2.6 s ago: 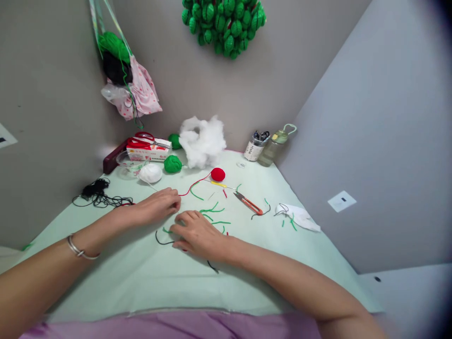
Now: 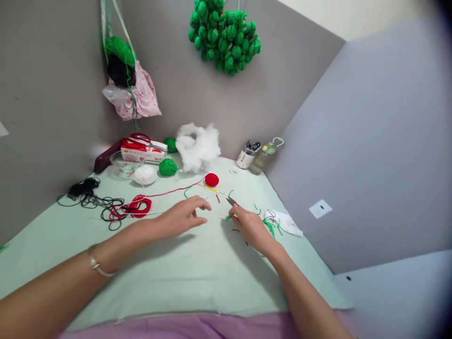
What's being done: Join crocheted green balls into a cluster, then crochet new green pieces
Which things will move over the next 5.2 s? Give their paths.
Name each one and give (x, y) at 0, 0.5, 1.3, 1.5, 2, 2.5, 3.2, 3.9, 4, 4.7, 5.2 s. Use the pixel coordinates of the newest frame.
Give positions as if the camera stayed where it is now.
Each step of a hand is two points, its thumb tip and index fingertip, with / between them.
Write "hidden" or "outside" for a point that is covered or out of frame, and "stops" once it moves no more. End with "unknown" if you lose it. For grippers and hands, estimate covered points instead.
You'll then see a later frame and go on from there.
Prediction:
bunch of green yarn scraps: (268, 224) (267, 224) (270, 221) (258, 215) (261, 215) (280, 222) stops
white yarn strand: (216, 218) (213, 220) (195, 224) (187, 221) (183, 224) (201, 233) (200, 234) (200, 234) (200, 233) (191, 230) (182, 218)
black yarn scrap: (236, 231) (236, 231) (236, 231) (236, 231) (259, 231) (265, 226) stops
left hand: (206, 220)/(210, 213) (214, 216)/(212, 224) (207, 215)/(201, 222) (199, 206)/(194, 213) (200, 211)/(196, 219) (209, 233)/(206, 239) (209, 234)/(205, 240) (209, 235)/(205, 240) (208, 234)/(204, 241) (206, 219)/(205, 225) (193, 198)/(193, 204)
right hand: (235, 216)/(229, 220) (229, 210)/(224, 215) (233, 213)/(230, 219) (258, 208)/(254, 212) (272, 228)/(267, 229) (220, 202)/(221, 201) (230, 191)/(230, 193) (199, 197)/(200, 192) (188, 200)/(189, 199) (204, 218)/(196, 208) (217, 199)/(213, 201)

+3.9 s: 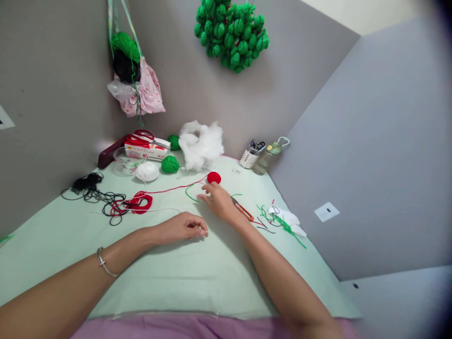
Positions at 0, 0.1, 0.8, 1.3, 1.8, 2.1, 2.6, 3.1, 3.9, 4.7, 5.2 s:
green yarn skein: (170, 165) (170, 165) (170, 165) (170, 165) (170, 165) (170, 165) (170, 165) (170, 165) (170, 165) (167, 157) (201, 189)
white yarn strand: (201, 233) (200, 231) (191, 228) (183, 216) (190, 219) (185, 205) (178, 209) (184, 217) (55, 150) (71, 182) (71, 182)
small metal needle: (206, 198) (206, 198) (206, 198) (206, 198) (197, 192) (188, 188) (170, 144) (147, 98) hidden hidden hidden
left hand: (209, 234)/(205, 239) (209, 233)/(205, 240) (207, 218)/(206, 224) (194, 196)/(194, 202) (201, 201)/(193, 213) (182, 181)/(182, 194) (175, 174)/(175, 187) (189, 182)/(188, 200) (9, 90)/(30, 94) (174, 163)/(175, 169) (201, 192)/(197, 186)
right hand: (201, 196)/(202, 191) (190, 198)/(191, 197) (205, 217)/(197, 206) (219, 198)/(214, 200) (204, 193)/(203, 196) (196, 189)/(194, 194) (173, 147)/(175, 151) (152, 100)/(150, 104) (199, 178)/(198, 183) (164, 162)/(165, 152) (206, 182)/(200, 181)

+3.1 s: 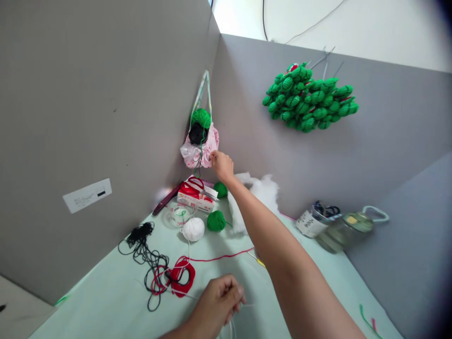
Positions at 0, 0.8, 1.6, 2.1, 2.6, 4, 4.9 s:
green yarn skein: (216, 221) (216, 221) (217, 218) (272, 310) (271, 330) outside outside
white yarn strand: (230, 325) (128, 215) (129, 238) stops
left hand: (249, 282)/(241, 302) (118, 198)/(131, 189) (236, 254)/(233, 256) (268, 310)/(262, 293) (247, 320)/(250, 324) (262, 330)/(257, 303) outside/(262, 327)
right hand: (212, 156)/(209, 159) (258, 266)/(254, 270) (213, 225)/(215, 210) (283, 305)/(263, 281) (276, 302)/(259, 298) outside/(264, 298) (285, 286)/(276, 272)

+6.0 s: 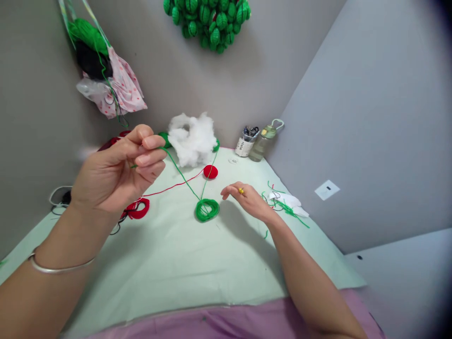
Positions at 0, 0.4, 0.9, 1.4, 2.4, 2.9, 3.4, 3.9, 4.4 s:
yellow crochet hook: (241, 191) (225, 198) (224, 196) (223, 195) (220, 202) (219, 198) (233, 183) (205, 226) (220, 213)
left hand: (152, 155)/(130, 139) (141, 154)/(129, 131) (165, 166)/(168, 161) (206, 202)/(212, 206) unknown
right hand: (227, 186)/(222, 198) (212, 206)/(210, 206) (212, 203)/(212, 207) (215, 201)/(220, 209) (213, 207)/(221, 215) (213, 207)/(220, 212) (222, 184)/(221, 194) (183, 237)/(188, 238) (204, 217)/(201, 232)

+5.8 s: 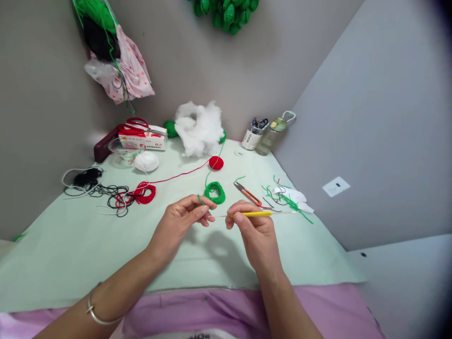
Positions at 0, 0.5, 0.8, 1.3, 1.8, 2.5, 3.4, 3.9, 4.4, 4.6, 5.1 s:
yellow crochet hook: (256, 214) (239, 238) (248, 212) (247, 223) (244, 261) (256, 223) (254, 147) (247, 148) (238, 146) (221, 174) (217, 216)
left hand: (212, 206)/(214, 206) (224, 224)/(223, 202) (224, 233)/(229, 209) (222, 220)/(225, 204) (219, 218)/(219, 197) (218, 216)/(217, 198) (207, 186)/(205, 183) (202, 188)/(203, 188) (203, 187)/(202, 182) (206, 189)/(204, 180) (214, 229)/(218, 205)
right hand: (234, 212)/(228, 214) (223, 228)/(212, 225) (230, 219)/(226, 233) (231, 225)/(221, 226) (223, 241)/(215, 231) (238, 219)/(225, 221) (251, 151)/(248, 153) (246, 152)/(246, 153) (230, 152)/(229, 153) (209, 180)/(212, 185) (208, 220)/(204, 226)

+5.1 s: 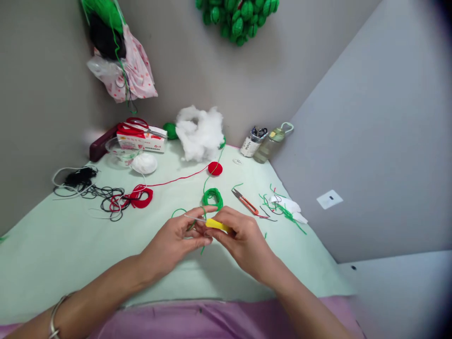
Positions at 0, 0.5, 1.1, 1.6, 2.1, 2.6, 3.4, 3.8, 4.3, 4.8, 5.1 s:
yellow crochet hook: (218, 225) (272, 233) (248, 282) (251, 253) (252, 250) (248, 241) (253, 275) (257, 289) (255, 277) (246, 244) (248, 236)
left hand: (214, 239)/(219, 214) (207, 233)/(206, 212) (213, 235)/(210, 211) (221, 251)/(220, 216) (214, 250)/(214, 218) (212, 254)/(215, 225) (221, 256)/(220, 222) (224, 256)/(223, 224) (225, 264)/(225, 232) (222, 269)/(230, 246) (220, 269)/(229, 244)
right hand: (209, 229)/(205, 235) (264, 227)/(242, 237) (223, 259)/(215, 255) (225, 247)/(218, 248) (228, 244)/(220, 247) (235, 239)/(226, 246) (225, 261)/(220, 255) (228, 268)/(223, 265) (232, 267)/(218, 263) (231, 253)/(226, 266) (234, 244)/(228, 258)

